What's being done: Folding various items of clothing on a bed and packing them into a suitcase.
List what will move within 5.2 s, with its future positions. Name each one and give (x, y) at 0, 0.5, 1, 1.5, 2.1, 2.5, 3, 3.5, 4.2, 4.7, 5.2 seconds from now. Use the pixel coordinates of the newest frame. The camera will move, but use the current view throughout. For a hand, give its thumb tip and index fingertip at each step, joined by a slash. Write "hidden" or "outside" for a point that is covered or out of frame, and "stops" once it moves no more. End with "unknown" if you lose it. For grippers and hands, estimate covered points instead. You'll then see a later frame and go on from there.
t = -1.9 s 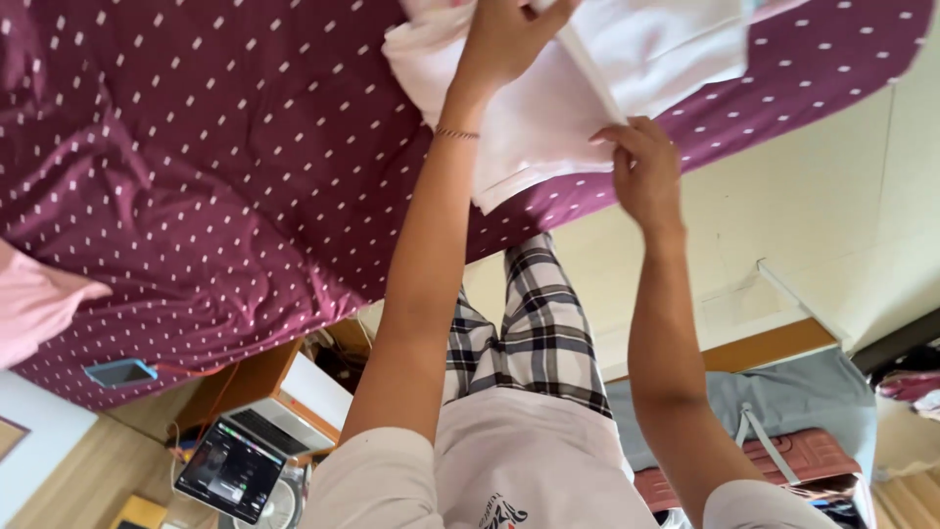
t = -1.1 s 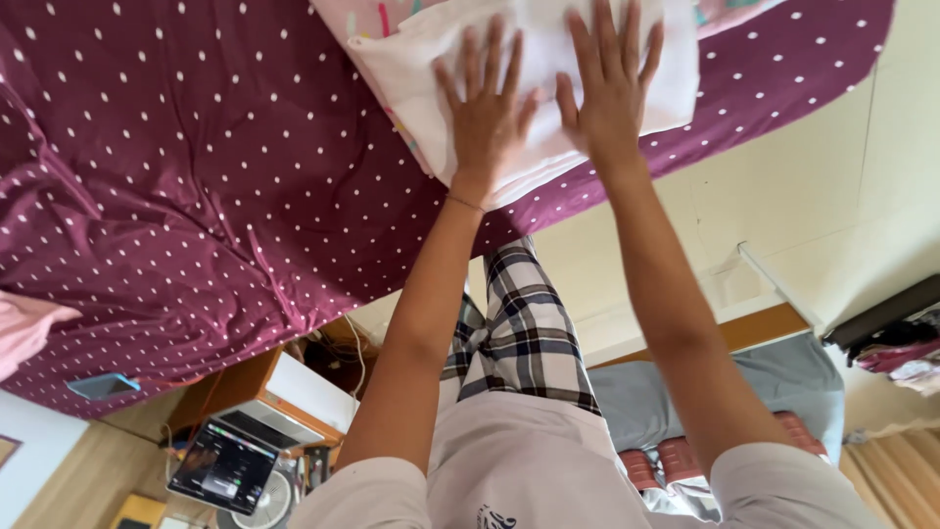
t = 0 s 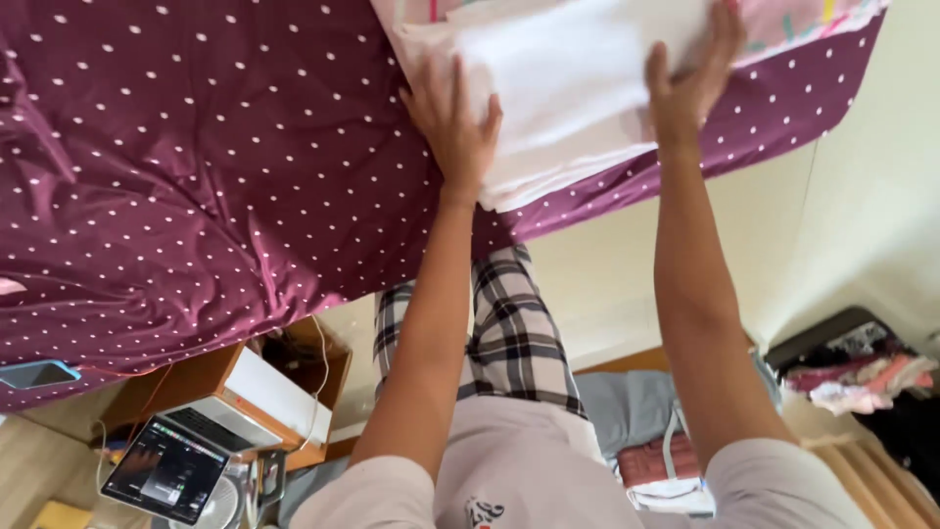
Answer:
pale pink-white folded garment: (573, 85) (563, 109) (403, 252) (326, 161) (325, 161) (338, 162) (343, 139) (328, 148) (333, 142) (400, 326) outside
left hand: (497, 90)/(452, 52) (482, 165)/(446, 155) (285, 299)/(309, 292) (173, 167)/(153, 135) (249, 230)/(240, 219) (296, 168)/(267, 129) (316, 160)/(273, 126) (300, 161)/(246, 116) (373, 120)/(368, 65) (361, 345)/(380, 320) outside
right hand: (652, 37)/outside (665, 83)/(682, 66) (514, 230)/(499, 228) (433, 104)/(438, 92) (391, 177)/(400, 135) (343, 138)/(354, 82) (361, 126)/(368, 74) (369, 144)/(360, 97) (407, 167)/(416, 152) (431, 406)/(441, 387) outside

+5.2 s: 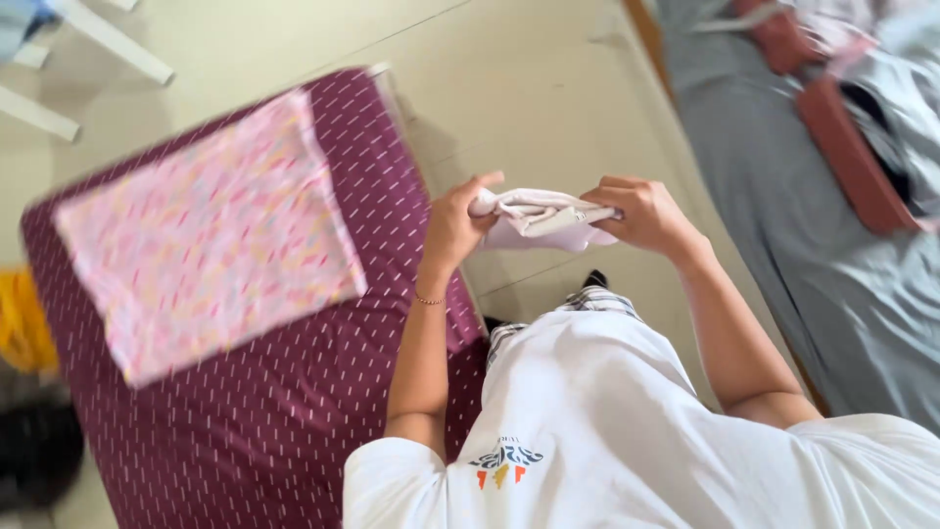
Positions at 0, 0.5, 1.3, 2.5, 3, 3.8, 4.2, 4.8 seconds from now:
pale pink-white folded garment: (543, 219) (774, 143) outside outside outside outside stops
left hand: (501, 213)/(494, 172) (744, 114)/(752, 92) outside outside outside outside outside outside
right hand: (595, 224)/(581, 202) (826, 165)/(837, 135) outside outside outside outside outside outside

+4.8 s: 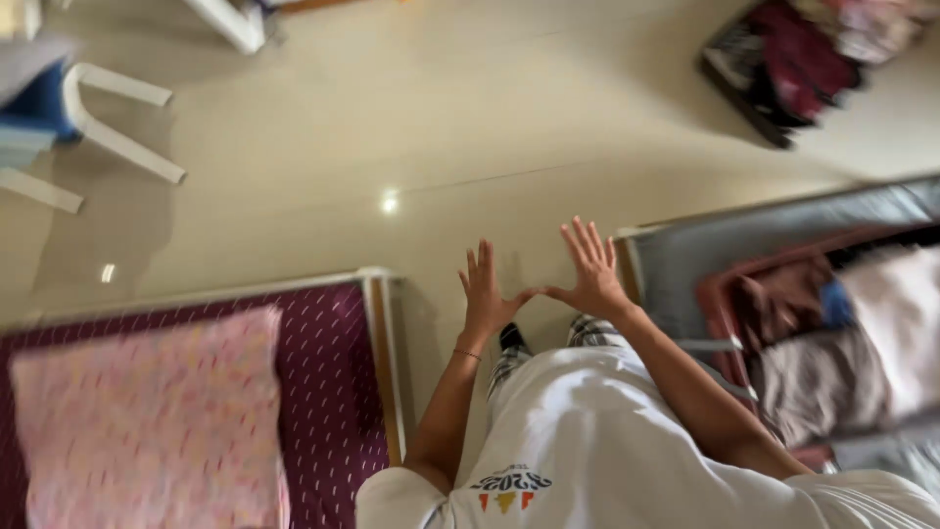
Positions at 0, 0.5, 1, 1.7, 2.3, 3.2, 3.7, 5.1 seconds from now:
left hand: (540, 297)/(490, 245) (374, 222)/(314, 225) (206, 211)/(181, 257) outside outside outside outside outside
right hand: (546, 293)/(569, 227) (443, 182)/(457, 112) (271, 76)/(265, 14) outside outside outside outside outside

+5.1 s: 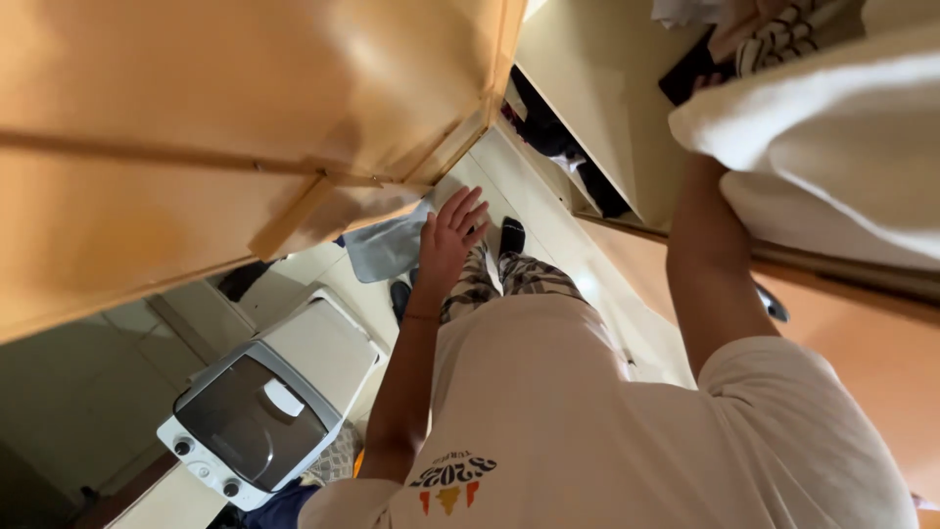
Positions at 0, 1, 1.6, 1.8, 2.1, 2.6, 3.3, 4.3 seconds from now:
cream shirt with black stripes: (775, 41) (612, 126) (501, 187) (488, 209) (493, 296) (439, 424) outside outside
left hand: (429, 217)/(463, 192) (484, 170)/(521, 161) (480, 222)/(495, 207) (494, 256)/(492, 233) (517, 316)/(516, 294) (499, 464)/(456, 450) outside outside
right hand: (755, 95)/(738, 72) (627, 210)/(603, 195) (563, 242)/(564, 220) (560, 213)/(549, 174) (512, 258)/(506, 249) (435, 376)/(420, 366) outside outside

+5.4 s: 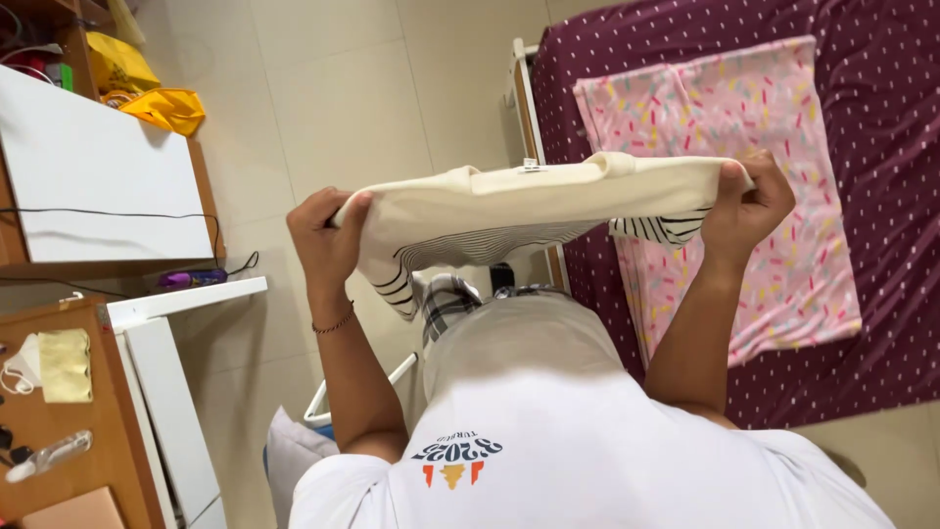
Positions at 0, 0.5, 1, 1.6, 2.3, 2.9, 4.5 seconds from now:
cream shirt with black stripes: (521, 213) outside outside outside outside outside outside
left hand: (368, 199)/(362, 208) outside outside outside outside outside outside
right hand: (725, 167)/(725, 182) outside outside outside outside outside outside

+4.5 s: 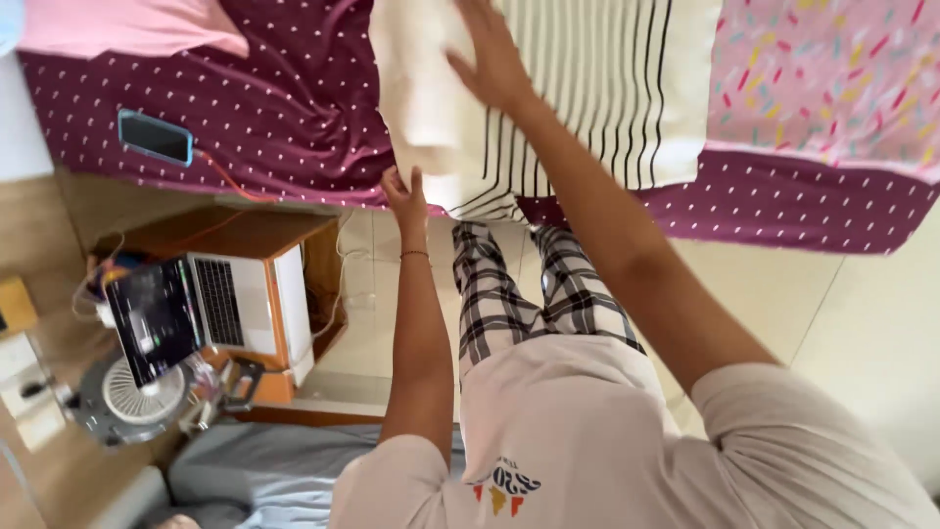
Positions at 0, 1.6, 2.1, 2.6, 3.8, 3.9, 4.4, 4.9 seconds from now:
cream shirt with black stripes: (543, 91) (536, 91) (541, 79) (533, 105) (534, 146) (531, 145) (543, 138) (533, 115)
left hand: (417, 173)/(402, 174) (499, 13)/outside (469, 2)/outside unknown
right hand: (463, 81)/(471, 32) (546, 31)/outside outside (589, 66)/(622, 40) (691, 200)/(694, 189) (688, 211)/(679, 193) (694, 207)/(688, 196) (720, 132)/(721, 132)

